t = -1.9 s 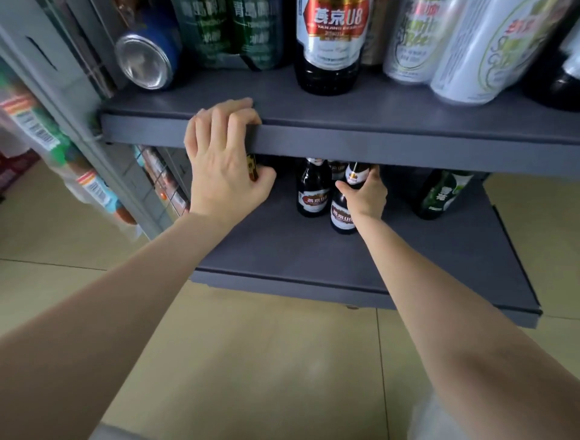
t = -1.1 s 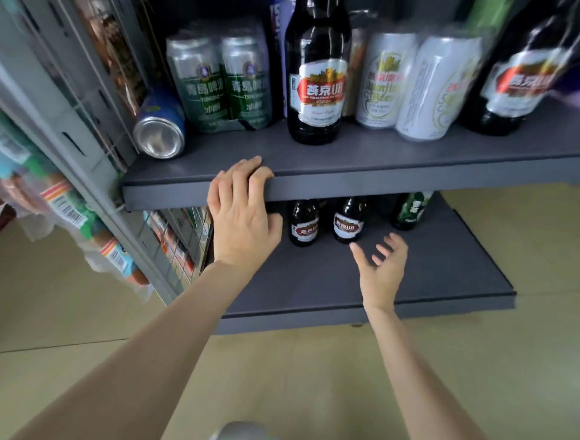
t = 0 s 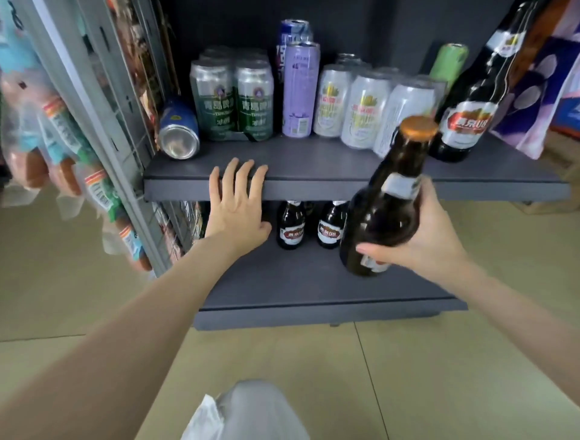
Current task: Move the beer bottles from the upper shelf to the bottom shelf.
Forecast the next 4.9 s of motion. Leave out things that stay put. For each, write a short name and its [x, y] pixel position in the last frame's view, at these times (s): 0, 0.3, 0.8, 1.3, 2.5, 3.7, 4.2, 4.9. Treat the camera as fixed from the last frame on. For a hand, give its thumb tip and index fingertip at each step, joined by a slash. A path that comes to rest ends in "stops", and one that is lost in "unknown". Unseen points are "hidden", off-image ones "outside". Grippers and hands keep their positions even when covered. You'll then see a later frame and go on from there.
dark Yanjing U8 beer bottle with orange cap: [385, 207] [334, 264] [317, 235] [319, 231] stops
dark Yanjing U8 beer bottle with green cap: [478, 95] [478, 95] [478, 95] [478, 95] [478, 95] [345, 263] [302, 249] [296, 236]
left hand: [264, 220]/[259, 162] [272, 224]/[258, 167] [270, 220]/[254, 171] [266, 216]/[254, 170] [326, 185]/[311, 154] [262, 214]/[251, 171] [252, 217]/[253, 169] [249, 216]/[253, 168]
right hand: [352, 252]/[387, 188] [320, 284]/[336, 248] [299, 252]/[328, 229] [307, 251]/[332, 235] [460, 117]/[516, 95] [328, 294]/[347, 249] [287, 268]/[310, 245] [284, 258]/[310, 245]

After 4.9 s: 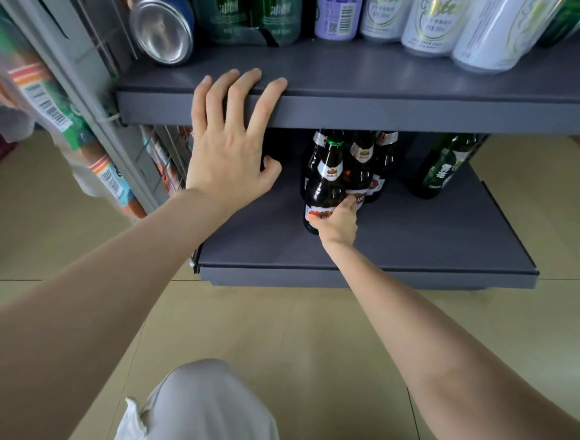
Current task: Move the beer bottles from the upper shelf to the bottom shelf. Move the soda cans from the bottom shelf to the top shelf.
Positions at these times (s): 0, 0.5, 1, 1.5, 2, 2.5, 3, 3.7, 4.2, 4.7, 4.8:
slim lavender RIO can: [337, 18] [337, 18] [337, 18] [337, 18] [337, 18] outside outside outside outside hidden hidden
blue RIO can: [163, 25] [163, 25] [163, 25] [163, 25] [163, 25] [163, 25] outside outside hidden hidden hidden
left hand: [263, 153]/[269, 79] [260, 163]/[269, 82] [339, 102]/[331, 59] [334, 110]/[330, 62] [285, 47]/[273, 73] [260, 43]/[252, 46] outside outside/[248, 21] unknown
right hand: [308, 213]/[340, 199] [376, 207]/[405, 176] [536, 16]/outside [510, 5]/outside outside outside outside outside unknown

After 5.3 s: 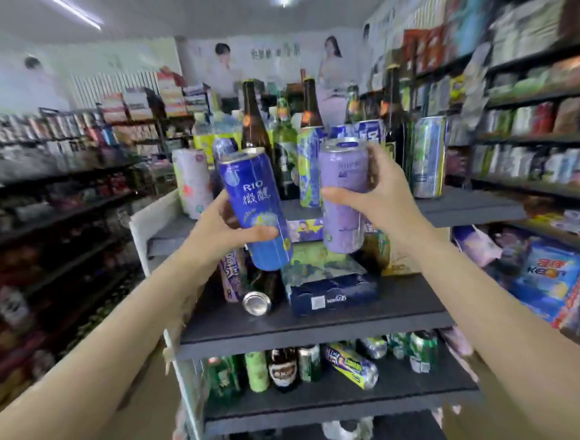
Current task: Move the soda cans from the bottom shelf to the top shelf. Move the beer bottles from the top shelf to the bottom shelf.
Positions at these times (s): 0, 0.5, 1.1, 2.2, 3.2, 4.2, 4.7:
slim lavender RIO can: [343, 195] [283, 180] [263, 181] [226, 181] [226, 181] hidden hidden
blue RIO can: [256, 210] [209, 189] [191, 191] [188, 188] [180, 186] hidden hidden
tall brown beer bottle with yellow label: [253, 127] [253, 127] [253, 127] [252, 147] [260, 138] outside outside
left hand: [280, 244]/[263, 202] [230, 193]/[204, 176] [210, 195]/[179, 184] [209, 193]/[177, 185] [186, 197]/[169, 181] outside outside
right hand: [321, 192]/[344, 151] [265, 167]/[282, 145] [253, 198]/[273, 176] [240, 161]/[267, 138] [248, 173]/[270, 134] outside outside

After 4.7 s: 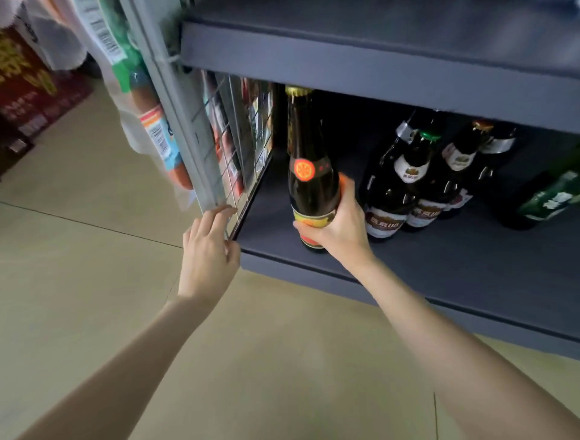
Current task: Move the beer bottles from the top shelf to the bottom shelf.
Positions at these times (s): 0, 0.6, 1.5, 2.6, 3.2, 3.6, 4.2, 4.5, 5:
tall brown beer bottle with yellow label: [313, 177] [341, 132] [373, 150] [373, 150] hidden hidden hidden hidden hidden
left hand: [224, 243]/[232, 211] [225, 238]/[234, 209] [279, 183]/[287, 132] [433, 60]/[394, 10] outside/[399, 15] unknown
right hand: [294, 225]/[326, 177] [316, 147]/[368, 129] [496, 193]/[577, 121] outside unknown

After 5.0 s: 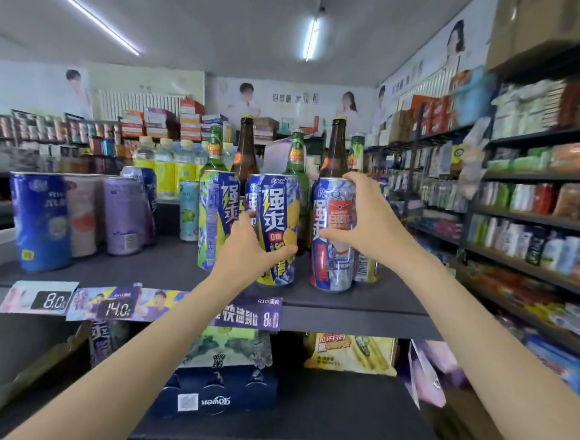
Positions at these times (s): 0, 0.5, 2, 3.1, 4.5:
blue and red Strong can: [333, 234] [327, 233] [308, 219] [277, 222] [279, 218]
blue and yellow lemon Strong can: [275, 230] [236, 228] [138, 213] stops
blue and lime-green Strong can: [217, 219] [217, 219] [196, 215] [195, 206] [195, 206]
blue and purple grape Strong can: [251, 201] [251, 201] [251, 201] [231, 221] [220, 222]
pale blue and green Strong can: [369, 259] [369, 259] [369, 259] [369, 259] [352, 229]
left hand: [296, 243]/[257, 211] [258, 243]/[223, 221] [156, 232]/[118, 211] [245, 246]/[218, 217] [288, 235]/[277, 179]
right hand: [317, 230]/[339, 174] [306, 219]/[331, 175] [200, 219]/[198, 163] [267, 218]/[278, 175] [339, 214]/[350, 181]

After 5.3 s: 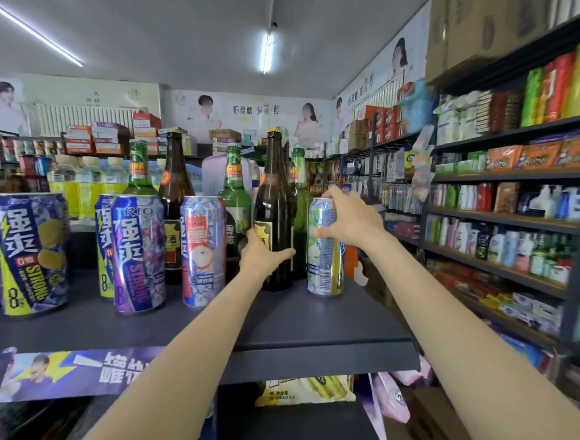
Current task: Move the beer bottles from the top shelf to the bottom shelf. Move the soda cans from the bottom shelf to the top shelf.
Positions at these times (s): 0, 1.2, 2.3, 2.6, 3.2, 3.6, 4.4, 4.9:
tall brown beer bottle with yellow label: [273, 216] [104, 223] outside outside outside outside outside outside
pale blue and green Strong can: [326, 247] [281, 271] hidden hidden hidden hidden hidden hidden
left hand: [294, 250]/[256, 229] [145, 295]/[142, 245] outside outside outside outside outside outside
right hand: [310, 230]/[323, 197] [161, 183]/[177, 175] outside outside outside outside outside outside

